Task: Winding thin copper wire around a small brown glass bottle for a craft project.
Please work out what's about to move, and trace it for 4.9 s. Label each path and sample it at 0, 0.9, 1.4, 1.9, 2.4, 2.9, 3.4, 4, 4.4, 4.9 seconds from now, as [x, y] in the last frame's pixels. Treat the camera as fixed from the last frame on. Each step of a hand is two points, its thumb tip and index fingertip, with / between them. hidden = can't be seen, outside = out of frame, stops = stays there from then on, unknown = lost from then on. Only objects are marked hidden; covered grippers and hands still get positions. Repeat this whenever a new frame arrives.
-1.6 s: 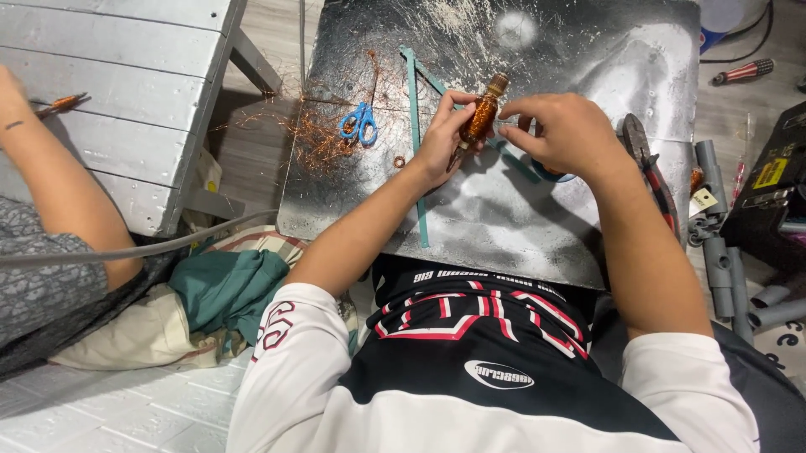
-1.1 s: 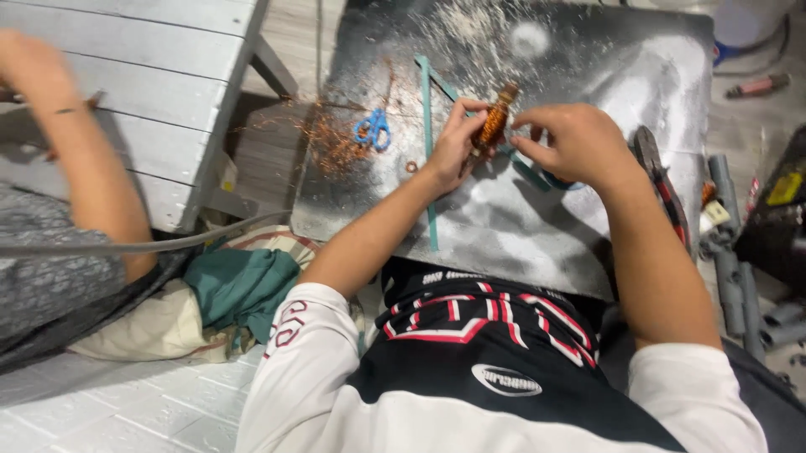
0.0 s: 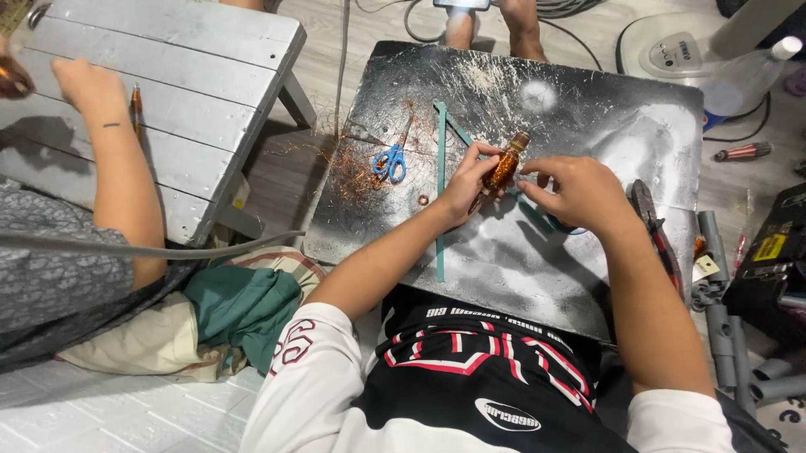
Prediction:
right hand: [521, 184]/[521, 172] [522, 182]/[522, 171] [522, 180]/[521, 170] [523, 180]/[520, 169] [521, 179]/[521, 169] [521, 179]/[521, 169] [522, 179]/[522, 169] [522, 180]/[522, 172] [522, 179]/[519, 155] [523, 179]/[520, 155]

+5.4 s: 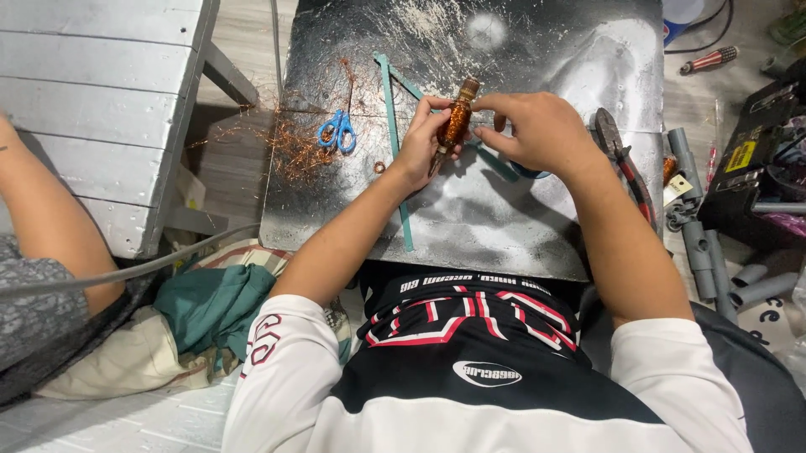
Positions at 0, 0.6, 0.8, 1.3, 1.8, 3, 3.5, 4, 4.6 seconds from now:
right hand: [480, 130]/[474, 106] [479, 130]/[474, 106] [480, 130]/[476, 107] [476, 130]/[488, 134] [473, 132]/[496, 140] [473, 134]/[496, 140] [474, 135]/[495, 141] [475, 134]/[495, 140] [476, 134]/[488, 132]

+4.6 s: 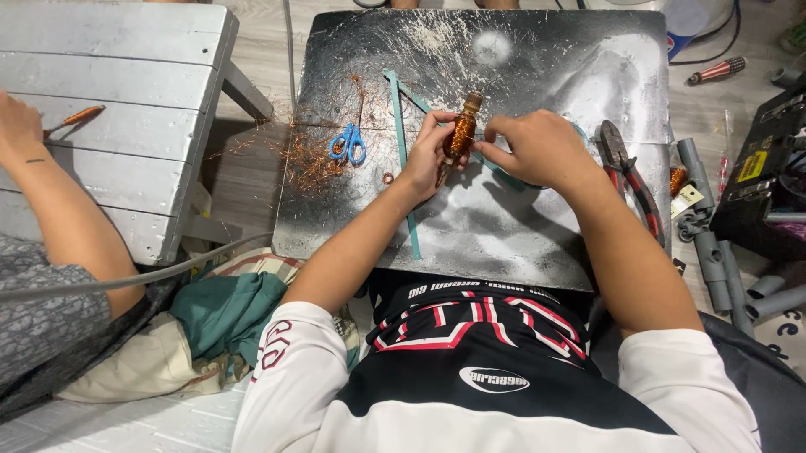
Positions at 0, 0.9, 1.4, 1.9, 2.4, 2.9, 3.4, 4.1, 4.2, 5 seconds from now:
small brown bottle wound with copper wire: [462, 133] [464, 132] [465, 131] [464, 132] [462, 131] [461, 119] [446, 117] [454, 119] [451, 120] [460, 122]
left hand: [448, 124]/[451, 118] [452, 123]/[455, 119] [452, 124]/[458, 119] [452, 122]/[457, 118] [451, 122]/[457, 117] [451, 115]/[462, 111] [443, 113]/[449, 102] [438, 103]/[458, 112] [438, 101]/[463, 112] [453, 117]/[460, 113]
right hand: [481, 145]/[493, 143] [482, 144]/[483, 121] [482, 144]/[483, 121] [480, 145]/[483, 122] [484, 127]/[485, 122] [489, 129]/[494, 129] [504, 100]/[521, 115] [488, 125]/[507, 136] [485, 125]/[503, 140] [477, 129]/[502, 141]

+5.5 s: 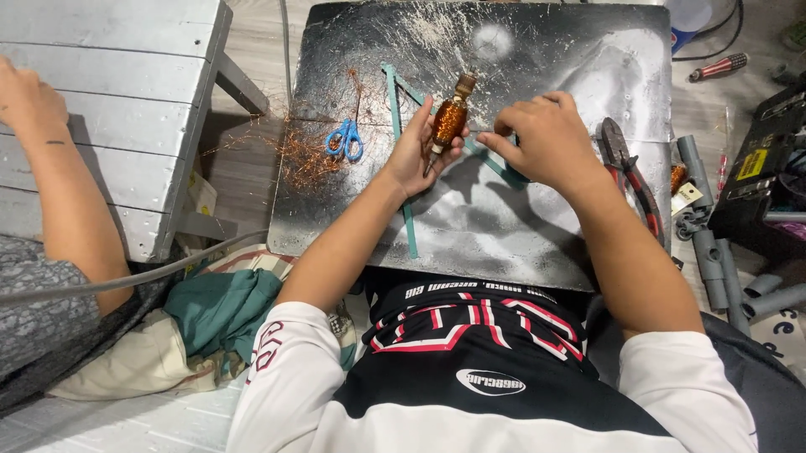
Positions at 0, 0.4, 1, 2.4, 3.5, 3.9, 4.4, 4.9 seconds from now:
small brown bottle wound with copper wire: [450, 121] [451, 121] [450, 126] [452, 119] [466, 122] [467, 121] [454, 123] [460, 127]
left hand: [431, 99]/[465, 118] [449, 115]/[460, 119] [443, 110]/[450, 121] [431, 100]/[456, 106] [473, 136]/[473, 126] [466, 130]/[476, 118] [462, 126]/[465, 119] [454, 118]/[458, 128]
right hand: [482, 134]/[499, 133] [478, 143]/[488, 142] [476, 145]/[492, 144] [477, 139]/[472, 134] [480, 141]/[495, 143] [478, 141]/[499, 142] [481, 142]/[491, 132] [482, 140]/[490, 134]

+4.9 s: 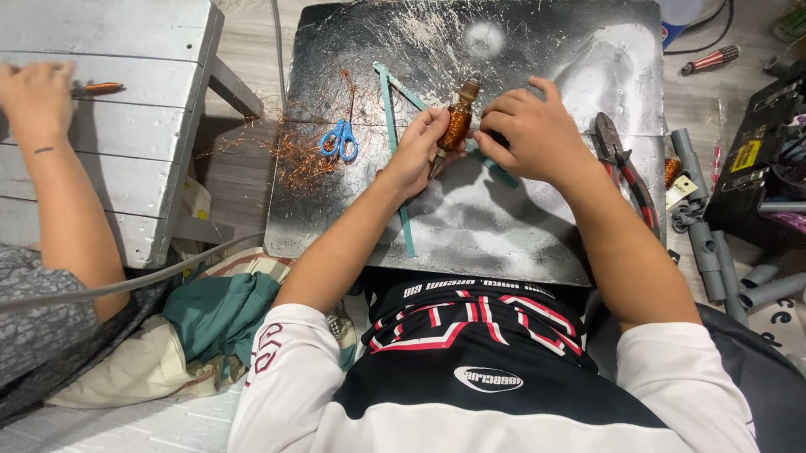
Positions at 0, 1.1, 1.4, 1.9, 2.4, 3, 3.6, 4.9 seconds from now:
small brown bottle wound with copper wire: [455, 125] [463, 129] [461, 123] [448, 118] [437, 115] [439, 117] [447, 116] [448, 116]
left hand: [449, 116]/[453, 125] [457, 121]/[459, 127] [465, 136]/[456, 122] [445, 114]/[457, 113] [439, 115]/[443, 106] [435, 105]/[450, 109] [438, 105]/[457, 111] [441, 109]/[455, 111]
right hand: [477, 137]/[485, 131] [473, 139]/[484, 125] [475, 138]/[484, 123] [470, 136]/[470, 124] [475, 129]/[474, 121] [471, 130]/[495, 142] [476, 120]/[508, 123] [480, 126]/[486, 127]

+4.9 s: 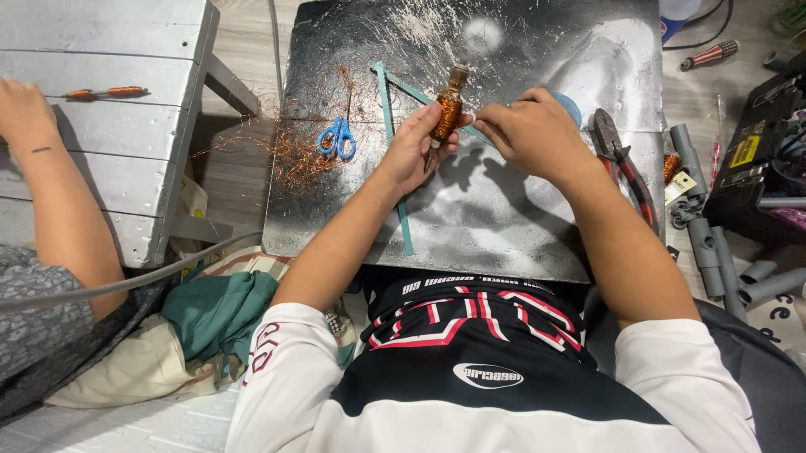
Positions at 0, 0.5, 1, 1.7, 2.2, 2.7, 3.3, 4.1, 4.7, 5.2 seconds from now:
left hand: [439, 105]/[452, 108] [436, 108]/[450, 118] [454, 120]/[452, 118] [438, 106]/[442, 111] [443, 117]/[441, 115] [443, 110]/[439, 118] [434, 107]/[447, 110] [437, 103]/[458, 118] [438, 109]/[436, 105] [433, 102]/[458, 119]
right hand: [478, 123]/[484, 123] [474, 128]/[483, 128] [473, 132]/[486, 134] [475, 129]/[496, 135] [471, 136]/[503, 135] [468, 137]/[482, 131] [462, 133]/[483, 100] [465, 126]/[487, 128] [485, 99]/[501, 107] [464, 133]/[482, 142]

